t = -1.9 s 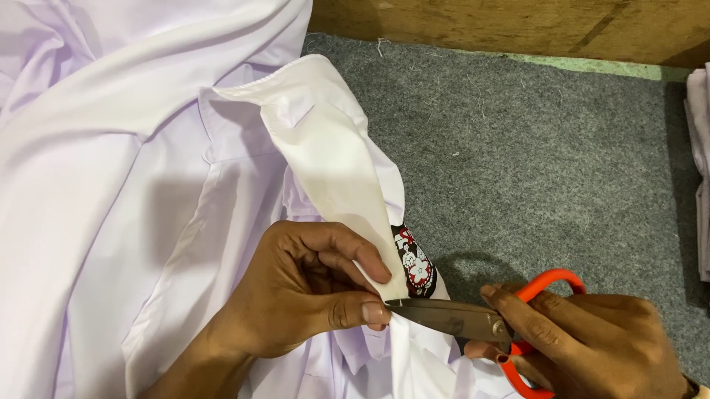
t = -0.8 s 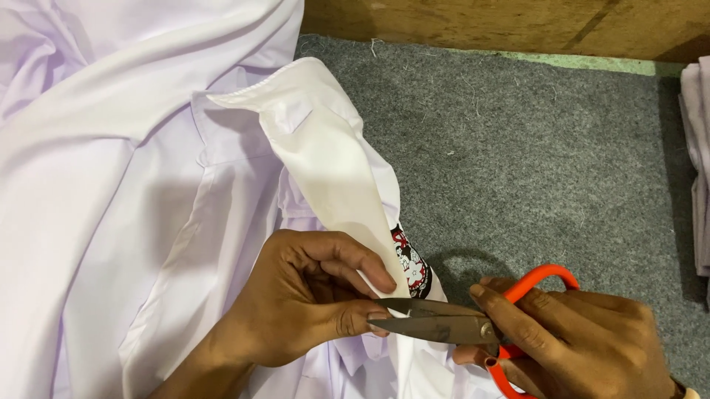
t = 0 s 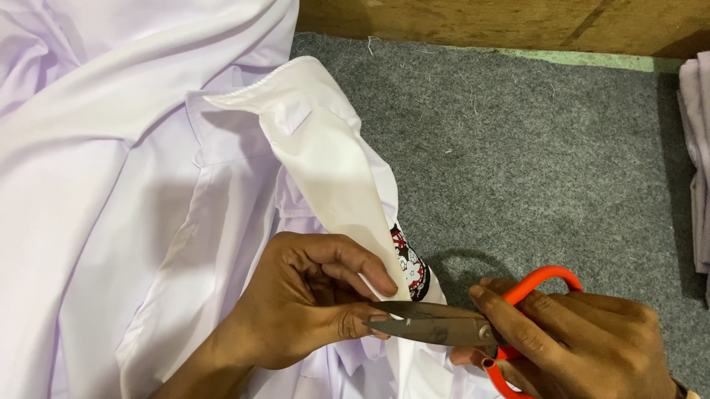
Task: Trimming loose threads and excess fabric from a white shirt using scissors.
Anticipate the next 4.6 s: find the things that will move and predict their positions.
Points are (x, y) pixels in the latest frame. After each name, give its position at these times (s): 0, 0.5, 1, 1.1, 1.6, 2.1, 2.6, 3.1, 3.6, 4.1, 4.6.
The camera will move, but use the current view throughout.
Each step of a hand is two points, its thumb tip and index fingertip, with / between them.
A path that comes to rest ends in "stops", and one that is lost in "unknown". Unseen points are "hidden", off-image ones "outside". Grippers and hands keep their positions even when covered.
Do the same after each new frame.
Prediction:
red-handled scissors: (488, 332) (533, 290) (547, 206) (548, 206) (546, 209) (536, 213) (549, 218) stops
white shirt with badge: (311, 227) (311, 225) (311, 226) (311, 226) (327, 240) (313, 227) (337, 238) (338, 243) stops
left hand: (384, 321)/(387, 292) (386, 316)/(378, 283) (396, 296)/(383, 271) (393, 287)/(390, 274) (340, 217)/(351, 232) (381, 281)/(378, 245) (440, 345)/(429, 295) (450, 341)/(445, 299) (447, 338)/(445, 295) (448, 339)/(439, 290) (450, 337)/(448, 294)
right hand: (481, 341)/(482, 294) (493, 329)/(530, 262) (527, 246)/(558, 189) (529, 247)/(555, 189) (533, 248)/(551, 191) (542, 260)/(559, 199) (466, 355)/(480, 306) (471, 332)/(475, 323) (459, 338)/(466, 310) (516, 311)/(515, 317) (465, 331)/(467, 322)

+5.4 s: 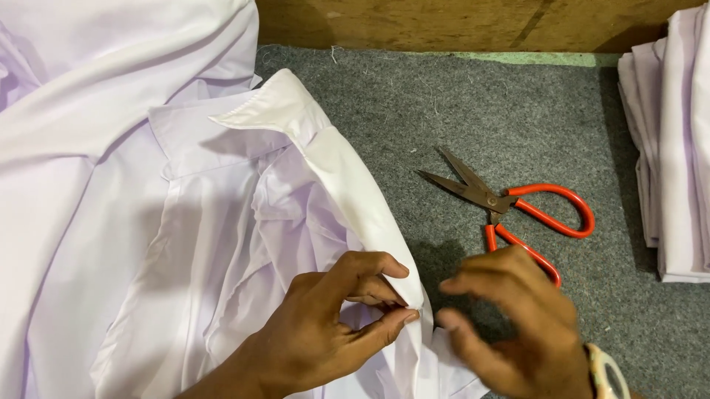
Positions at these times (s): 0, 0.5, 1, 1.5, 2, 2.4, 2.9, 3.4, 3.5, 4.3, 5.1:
red-handled scissors: (499, 204) (499, 204) (499, 204) (499, 204) (505, 213) (513, 197) (477, 293) (443, 314) (444, 313) (441, 310) (477, 284)
white shirt with badge: (305, 244) (305, 245) (301, 246) (304, 246) (307, 238) (305, 234) (283, 226) stops
left hand: (410, 318)/(401, 273) (412, 323)/(405, 279) (407, 312)/(419, 302) (405, 305)/(408, 287) (393, 296)/(394, 287) (388, 297)/(380, 272) (353, 273)/(339, 260) (360, 279)/(346, 261) (360, 278)/(348, 258) (363, 285)/(344, 264) (352, 267)/(334, 243)
right hand: (444, 310)/(448, 284) (424, 318)/(432, 311) (438, 312)/(449, 315) (487, 241)/(498, 210) (506, 250)/(522, 197) (513, 241)/(560, 196) (472, 352)/(493, 259) (445, 371)/(466, 279) (453, 368)/(464, 281) (447, 359)/(463, 279) (471, 327)/(495, 252)

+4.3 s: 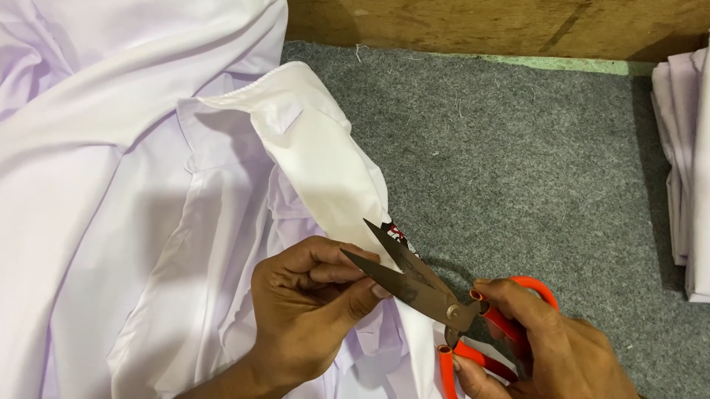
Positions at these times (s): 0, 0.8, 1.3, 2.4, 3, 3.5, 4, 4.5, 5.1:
red-handled scissors: (458, 317) (501, 293) (547, 194) (543, 190) (543, 190) (543, 190) (543, 190) (543, 193) (547, 204)
white shirt with badge: (308, 227) (309, 223) (320, 248) (324, 251) (316, 244) (318, 244) stops
left hand: (385, 288)/(367, 266) (375, 269)/(358, 244) (324, 207)/(316, 194) (277, 173)/(230, 109) (409, 307)/(422, 279) (418, 309)/(421, 311) (399, 281)/(405, 287) (396, 277)/(401, 283) (396, 274)/(401, 281)
right hand: (462, 367)/(481, 286) (491, 337)/(520, 262) (536, 229)/(562, 188) (510, 291)/(494, 280) (487, 294)/(474, 289) (486, 301)/(463, 293) (527, 245)/(527, 221) (554, 219)/(564, 188) (546, 252)/(573, 192)

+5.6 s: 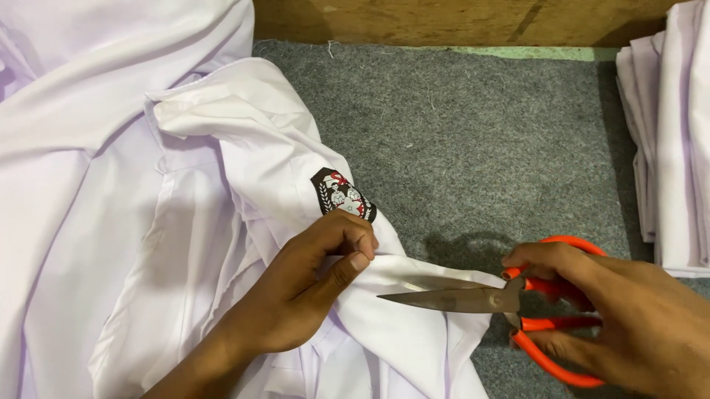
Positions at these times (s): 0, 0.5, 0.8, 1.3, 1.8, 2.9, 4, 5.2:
red-handled scissors: (505, 300) (494, 284) (484, 282) (470, 279) (464, 281) (449, 285) (572, 196) (572, 196)
white shirt with badge: (294, 233) (293, 233) (295, 232) (294, 231) (294, 232) (294, 234) (300, 256) (334, 276)
left hand: (364, 254)/(369, 264) (361, 257)/(367, 266) (365, 259)/(371, 268) (368, 261)/(371, 275) (366, 261)/(370, 278) (367, 264)/(372, 279) (440, 314)/(450, 264) (426, 122)/(552, 16)
right hand: (535, 343)/(513, 261) (522, 326)/(498, 252) (514, 324)/(490, 253) (495, 315)/(480, 250) (492, 320)/(474, 252) (478, 318)/(460, 256) (476, 307)/(469, 246) (485, 264)/(473, 246)

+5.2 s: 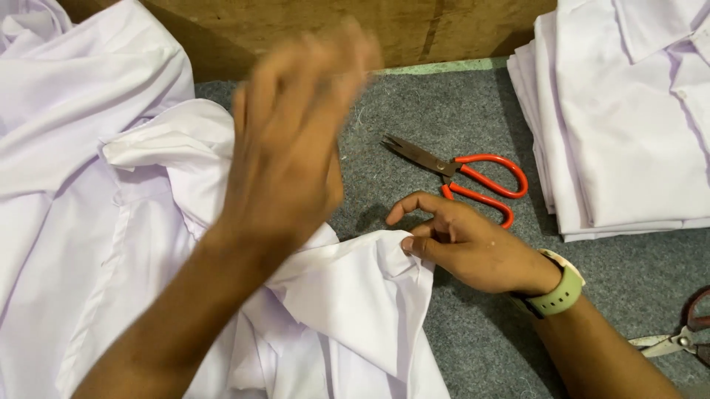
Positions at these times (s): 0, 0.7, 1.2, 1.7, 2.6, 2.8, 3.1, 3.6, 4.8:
red-handled scissors: (448, 170) (448, 170) (448, 170) (448, 170) (448, 170) (448, 170) (451, 174) (448, 153) (469, 160)
white shirt with badge: (272, 272) (281, 281) (288, 286) (313, 262) (298, 254) (311, 249) (313, 255) (314, 255) (329, 242)
left hand: (312, 132)/(368, 48) (343, 310)/(347, 250) (169, 216)/(81, 169) (163, 167)/(115, 117) (232, 187)/(204, 155) (295, 249)/(258, 166) (242, 250)/(233, 165) (187, 203)/(189, 157) (241, 116)/(255, 86)
right hand: (401, 245)/(390, 231) (431, 282)/(407, 237) unknown

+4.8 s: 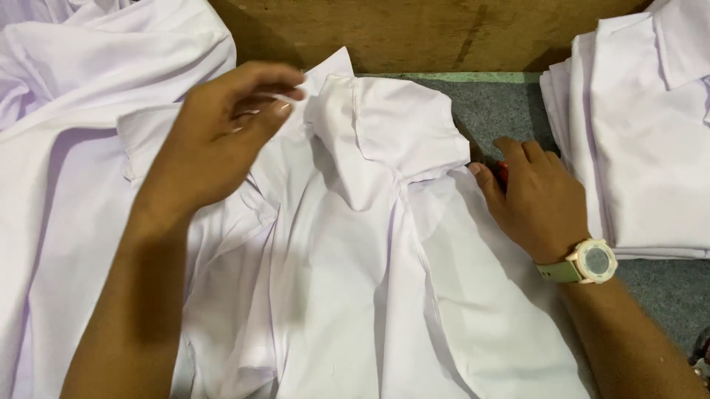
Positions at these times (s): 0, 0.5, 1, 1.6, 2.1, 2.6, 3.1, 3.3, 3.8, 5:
red-handled scissors: (497, 170) (507, 182) (515, 193) (517, 190) (493, 107) stops
white shirt with badge: (355, 233) (331, 239) (341, 242) (348, 244) (346, 249) (349, 250) (378, 263) (374, 268) (343, 276) (337, 264)
left hand: (288, 103)/(304, 77) (252, 230)/(250, 175) (210, 197)/(216, 190) (226, 221)/(201, 222) (165, 189)/(184, 157) (154, 164)/(107, 123) (251, 186)/(237, 177) (251, 175)/(237, 166) (222, 168)/(218, 150) (241, 213)/(233, 187)
right hand: (476, 169)/(498, 146) (486, 142)/(489, 148) (526, 161)/(531, 156) (510, 193)/(531, 176) (535, 159)/(534, 121) (571, 119)/(552, 114) (574, 171)/(579, 163) (348, 299)/(372, 287) (408, 173)/(407, 192) (375, 254)/(364, 242)

